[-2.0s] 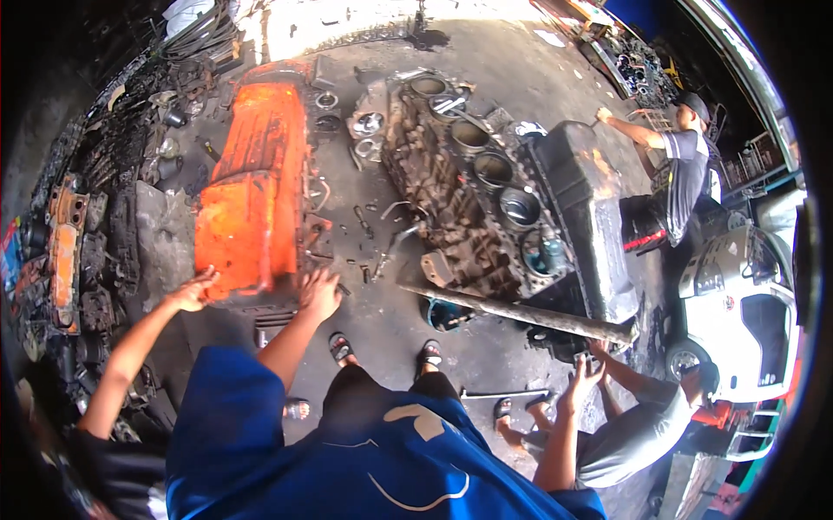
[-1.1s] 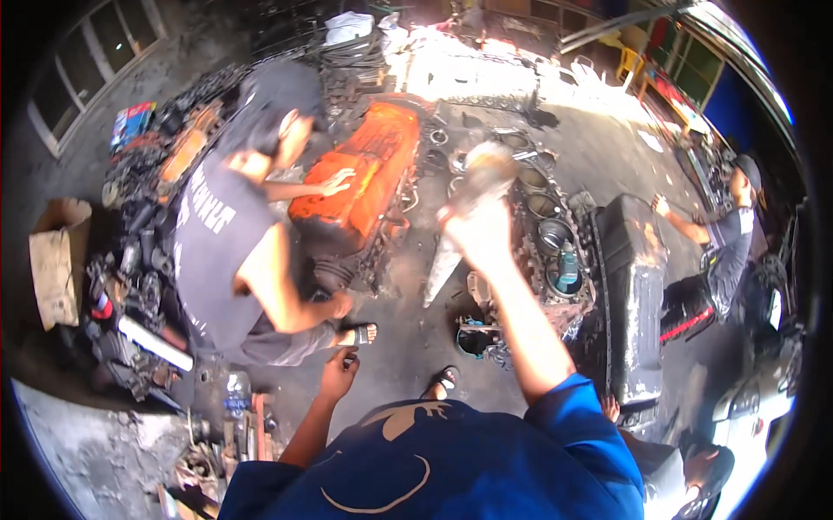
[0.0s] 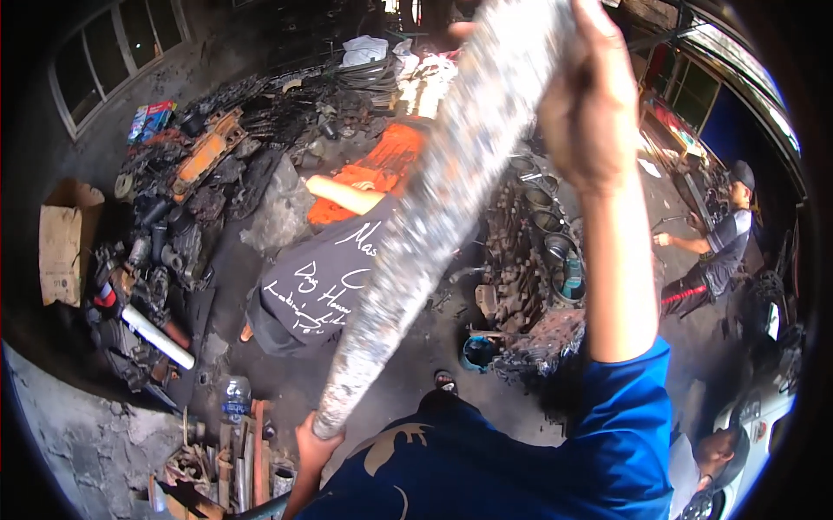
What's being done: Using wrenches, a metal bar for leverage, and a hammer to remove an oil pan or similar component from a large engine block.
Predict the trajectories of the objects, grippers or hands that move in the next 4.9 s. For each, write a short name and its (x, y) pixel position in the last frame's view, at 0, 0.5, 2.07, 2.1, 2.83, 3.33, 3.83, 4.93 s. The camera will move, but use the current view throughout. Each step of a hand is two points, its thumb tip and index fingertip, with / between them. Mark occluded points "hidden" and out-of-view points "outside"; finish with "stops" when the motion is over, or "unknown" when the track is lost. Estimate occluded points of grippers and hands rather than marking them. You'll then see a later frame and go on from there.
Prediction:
long rusty metal pipe: (429, 221) (446, 164) (300, 261) (300, 260) (337, 237) (328, 257) (320, 227) (301, 288)
left hand: (343, 427)/(329, 418) (363, 350)/(339, 343) (252, 232)/(245, 201) (259, 226)/(252, 195) (340, 231)/(328, 218) (362, 249)/(349, 227) (164, 264)/(186, 236) (169, 326)/(193, 330)
right hand: (606, 1)/outside (585, 6)/outside (374, 224)/(361, 235) (375, 224)/(361, 235) (390, 242)/(384, 247) (247, 242)/(217, 172) (179, 233)/(202, 209) (157, 362)/(172, 343)

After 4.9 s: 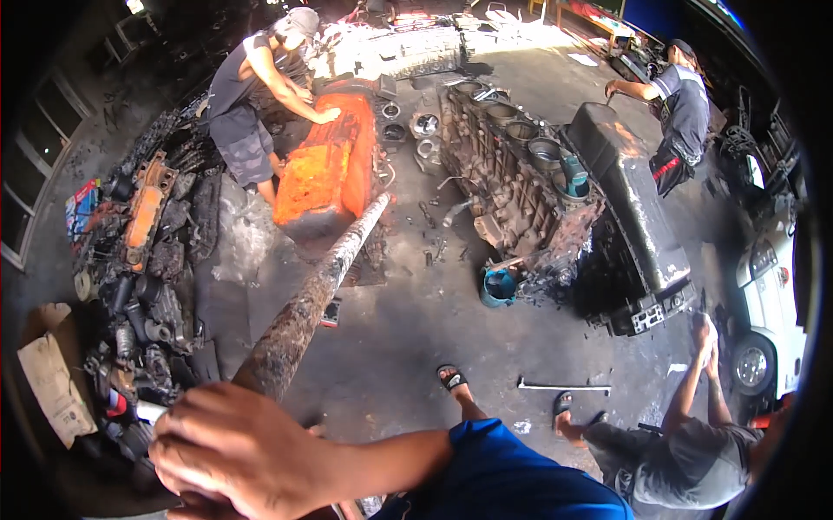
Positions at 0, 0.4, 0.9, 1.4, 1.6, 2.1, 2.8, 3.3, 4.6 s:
long rusty metal pipe: (312, 299) (341, 365) (357, 386) (399, 356) (415, 349) (425, 332) (417, 342) (433, 342) (448, 380)
left hand: (175, 440)/(207, 426) (296, 498)/(304, 485) outside/(374, 513) (420, 496)/(408, 483) (442, 490)/(426, 483) (460, 483)/(443, 485) outside outside outside
right hand: (190, 505)/(190, 472) outside (360, 519)/(340, 502) (410, 482)/(406, 475) (436, 428)/(440, 418) (413, 364)/(420, 362) (405, 384)/(411, 381) (417, 354)/(425, 351) (438, 382)/(443, 377)

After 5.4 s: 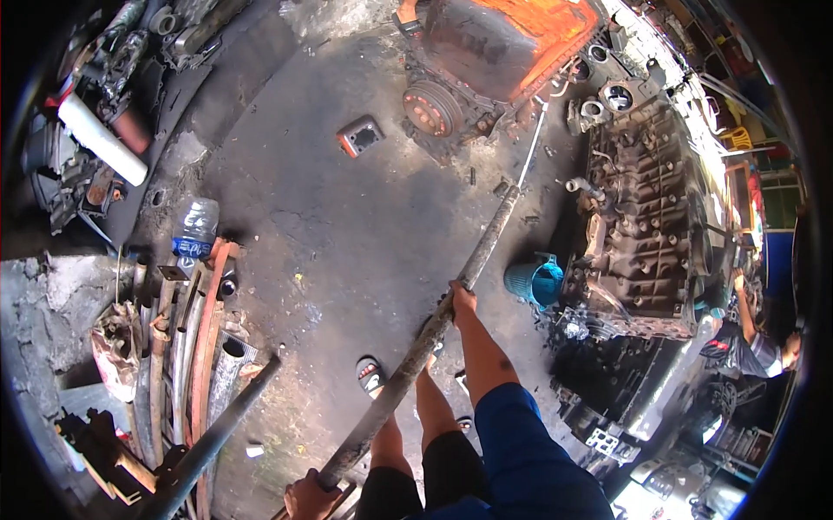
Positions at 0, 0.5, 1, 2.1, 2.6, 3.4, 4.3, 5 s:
long rusty metal pipe: (436, 328) (477, 296) (484, 236) outside outside outside (571, 23) (571, 23)
left hand: (340, 492)/(319, 483) (398, 459)/(370, 449) (482, 388)/(443, 389) outside outside outside outside (525, 152)/(521, 148)
right hand: (451, 280)/(451, 287) (492, 243)/(490, 250) (491, 174)/(493, 182) (465, 206)/(451, 207) (511, 360)/(505, 364) (526, 355)/(520, 356) (592, 297)/(586, 293) (695, 176)/(697, 171)

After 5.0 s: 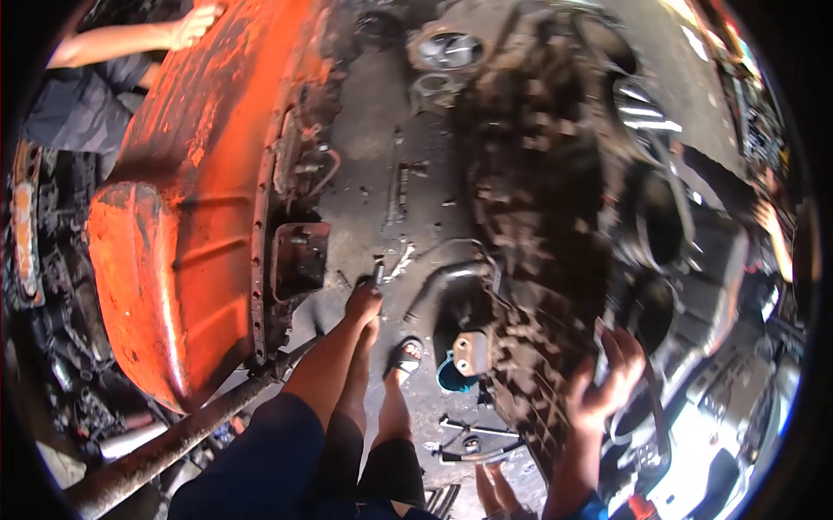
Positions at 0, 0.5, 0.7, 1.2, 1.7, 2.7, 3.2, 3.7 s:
long steel wrench handle: (394, 178) (394, 178) (440, 187) (442, 183) (394, 256) (313, 274) (323, 249) (311, 234)
left hand: (381, 295)/(378, 287) (431, 242)/(424, 241) (435, 238)/(425, 231) (448, 230)/(439, 227) (422, 322)/(425, 320) (321, 312)/(323, 305) (349, 299)/(349, 287) (307, 259)/(306, 254)
right hand: (596, 354)/(607, 335) (639, 332)/(670, 325) (623, 296)/(654, 287) (660, 312)/(689, 303) (681, 310)/(701, 296) (375, 241)/(364, 249) (374, 242)/(359, 252) (372, 242)/(349, 254)

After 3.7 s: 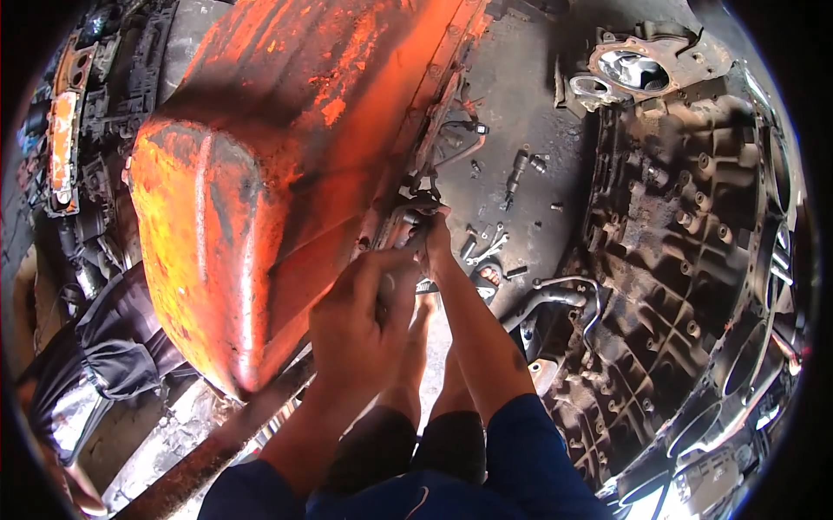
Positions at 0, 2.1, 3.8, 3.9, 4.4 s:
long steel wrench handle: (414, 247) (354, 262) (491, 217) (501, 204) (417, 298)
small steel socket: hidden hidden (446, 226) (436, 223) (429, 220)
left hand: (402, 283)/(399, 273) (407, 300)/(445, 313) (490, 214)/(498, 220) (488, 207)/(494, 209) (467, 257)/(464, 260)
right hand: (444, 210)/(413, 217) (393, 409)/(380, 387) (535, 216)/(530, 221) (573, 188)/(563, 187) (471, 374)/(463, 355)

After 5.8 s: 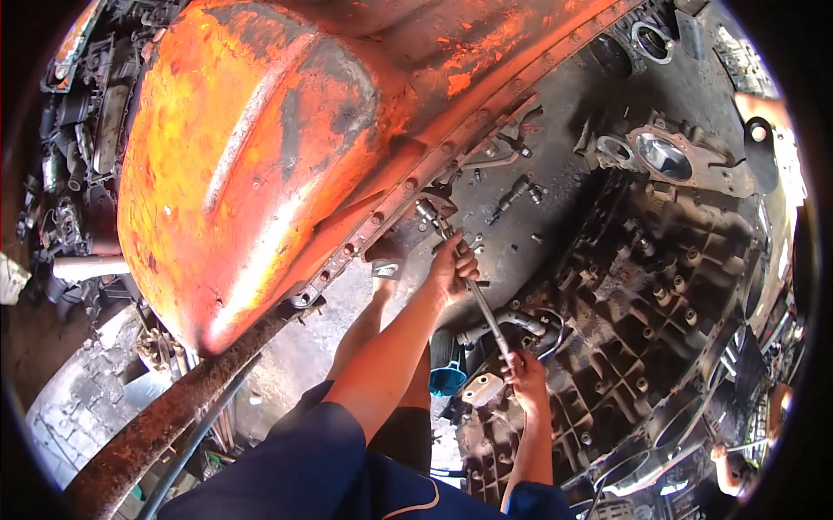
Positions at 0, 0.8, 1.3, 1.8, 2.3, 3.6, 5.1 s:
long steel wrench handle: (474, 289) (461, 322) (424, 307) (365, 372) (416, 364) (354, 397) (323, 367)
small steel socket: (426, 209) (421, 208) (421, 208) (421, 208) (421, 208) (425, 204) (388, 187)
left hand: (458, 229)/(458, 251) (455, 259)/(462, 278) (419, 288)/(428, 283) (372, 449)/(356, 450) (308, 468)/(311, 440) (319, 455)/(300, 451) (293, 412)/(285, 412)
right hand: (512, 353)/(506, 355) (465, 381)/(471, 386) (409, 350)/(410, 352) (353, 317)/(363, 321) (433, 235)/(437, 227) (413, 194)/(422, 190) (408, 185)/(422, 185)

